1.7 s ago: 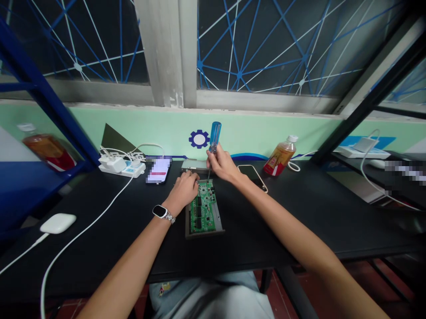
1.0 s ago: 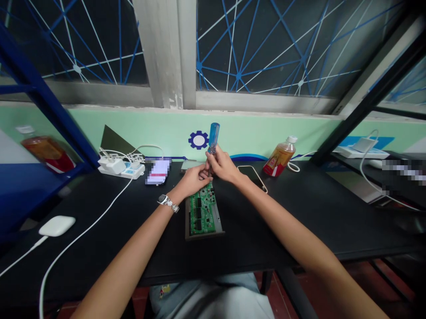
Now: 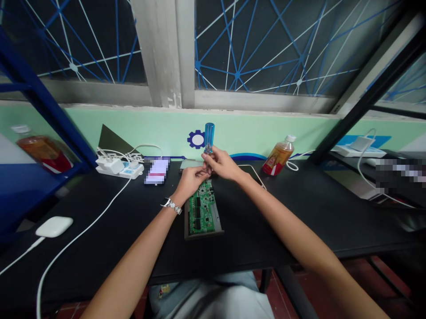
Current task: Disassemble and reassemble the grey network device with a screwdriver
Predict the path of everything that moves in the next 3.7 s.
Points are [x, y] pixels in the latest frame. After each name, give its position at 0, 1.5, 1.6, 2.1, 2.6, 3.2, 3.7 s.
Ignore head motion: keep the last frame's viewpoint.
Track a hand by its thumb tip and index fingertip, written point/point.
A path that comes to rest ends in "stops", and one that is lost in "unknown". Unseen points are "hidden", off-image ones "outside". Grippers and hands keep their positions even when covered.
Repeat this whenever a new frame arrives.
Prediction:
right hand: [203, 159]/[204, 158] [207, 162]/[202, 162] [207, 162]/[204, 163] [204, 161]/[209, 161] [204, 159]/[209, 161] [205, 153]/[216, 154] [204, 151]/[217, 154]

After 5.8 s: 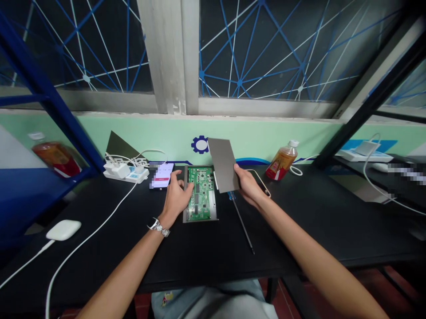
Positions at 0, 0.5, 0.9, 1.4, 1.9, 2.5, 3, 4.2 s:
grey network device body with circuit board: [200, 194] [199, 195] [199, 196] [200, 195] [202, 197] [203, 198] [205, 196] [204, 185]
grey metal device cover: [224, 165] [207, 189] [204, 192] [204, 192] [206, 194] [208, 196] [206, 195] hidden
left hand: [191, 183]/[183, 172] [187, 182]/[180, 172] [183, 178]/[180, 172] [192, 179]/[183, 170] [195, 183]/[191, 173] [198, 185]/[191, 173] [198, 185]/[195, 172] [178, 178]/[180, 178]
right hand: [235, 164]/[225, 170] [220, 184]/[212, 192] unknown

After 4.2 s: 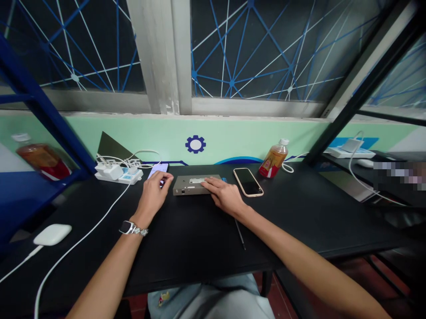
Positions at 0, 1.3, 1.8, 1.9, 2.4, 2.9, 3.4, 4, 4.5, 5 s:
blue-handled screwdriver: [235, 219] [237, 176] [236, 177] [237, 177] [241, 151] [218, 155] stops
left hand: [172, 178]/[174, 178] [191, 185]/[193, 184] [191, 186]/[194, 184] [192, 185]/[194, 184] [206, 181]/[208, 179] [215, 183]/[215, 181] [215, 183]/[217, 183] [217, 183]/[213, 180] [214, 182]/[217, 183] [214, 181]/[215, 182]
right hand: [214, 194]/[201, 184] [227, 178]/[227, 178] [226, 178]/[226, 179] [226, 178]/[225, 178] [228, 157]/[225, 169] [210, 163]/[218, 173] [209, 166]/[215, 174] [211, 169]/[212, 172] [211, 171]/[205, 169] [209, 170]/[212, 169]

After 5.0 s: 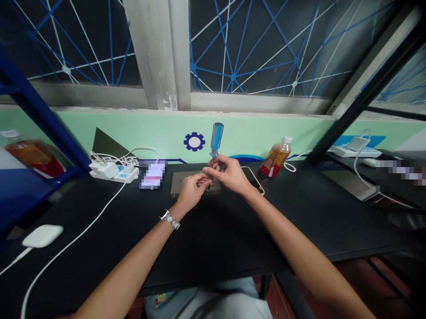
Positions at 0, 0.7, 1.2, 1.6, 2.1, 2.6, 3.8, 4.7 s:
blue-handled screwdriver: [214, 156] [211, 155] [212, 156] [212, 156] [210, 157] [210, 156] [238, 149] [238, 158]
left hand: [212, 181]/[213, 181] [212, 181]/[213, 181] [214, 181]/[211, 181] [213, 181]/[214, 180] [212, 181]/[216, 180] [212, 180]/[210, 180] [203, 193]/[211, 189] [203, 192]/[210, 190]
right hand: [206, 170]/[210, 168] [208, 171]/[206, 165] [209, 169]/[209, 170] [204, 167]/[213, 171] [209, 170]/[207, 169] [206, 168]/[210, 169] [233, 154]/[232, 158] [232, 162]/[232, 165]

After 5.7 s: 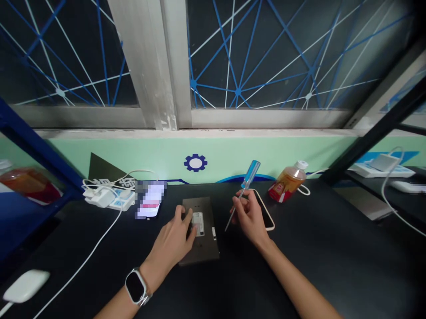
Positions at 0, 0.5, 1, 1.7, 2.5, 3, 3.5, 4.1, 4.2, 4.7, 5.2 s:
blue-handled screwdriver: [242, 192] [237, 197] [241, 195] [240, 195] [212, 175] [210, 181] stops
grey network device body with circuit board: [198, 229] [199, 229] [199, 232] [198, 236] stops
left hand: [195, 224]/[192, 212] [201, 213]/[207, 205] [201, 216]/[206, 207] [200, 218]/[206, 209] [208, 207]/[214, 199] [209, 208]/[213, 203] [210, 208]/[211, 207] [211, 207]/[216, 208] [209, 207]/[214, 209] [215, 207]/[209, 207] [211, 206]/[219, 208]
right hand: [234, 199]/[237, 196] [230, 204]/[234, 201] [233, 203]/[237, 197] [230, 206]/[235, 198] [206, 190]/[208, 185] [206, 195]/[210, 193] [207, 196]/[205, 195] [207, 195]/[208, 197] [208, 195]/[204, 197] [205, 196]/[208, 192] [207, 196]/[201, 195]

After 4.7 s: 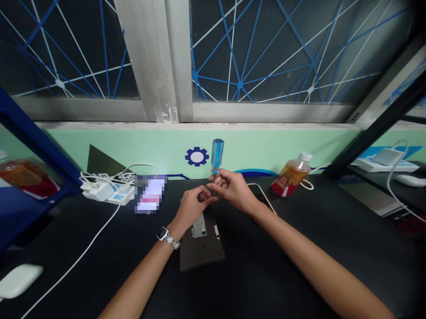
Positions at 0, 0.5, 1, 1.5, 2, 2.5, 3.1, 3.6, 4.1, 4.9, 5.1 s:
blue-handled screwdriver: [214, 174] [212, 173] [212, 173] [210, 173] [208, 173] [249, 182] [243, 197] [246, 194] [238, 206] [233, 210] [233, 210]
grey network device body with circuit board: [201, 231] [201, 231] [201, 231] [201, 231] [201, 231] [201, 231] [201, 231] [201, 231] [203, 229] [205, 225] [205, 205]
left hand: [217, 198]/[211, 199] [214, 198]/[221, 200] [214, 196]/[213, 193] [214, 199]/[218, 197] [213, 196]/[210, 197] [201, 211]/[203, 208] [200, 210]/[202, 212] [167, 207]/[167, 213] [194, 215]/[195, 196] [187, 209]/[185, 222] [178, 203]/[181, 217]
right hand: [207, 186]/[210, 183] [210, 185]/[203, 185] [208, 186]/[206, 189] [208, 187]/[210, 186] [208, 188]/[209, 191] [233, 189]/[242, 187] [231, 200]/[240, 199] [234, 196]/[242, 196] [234, 205]/[239, 212] [214, 223]/[210, 210] [223, 216]/[221, 192]

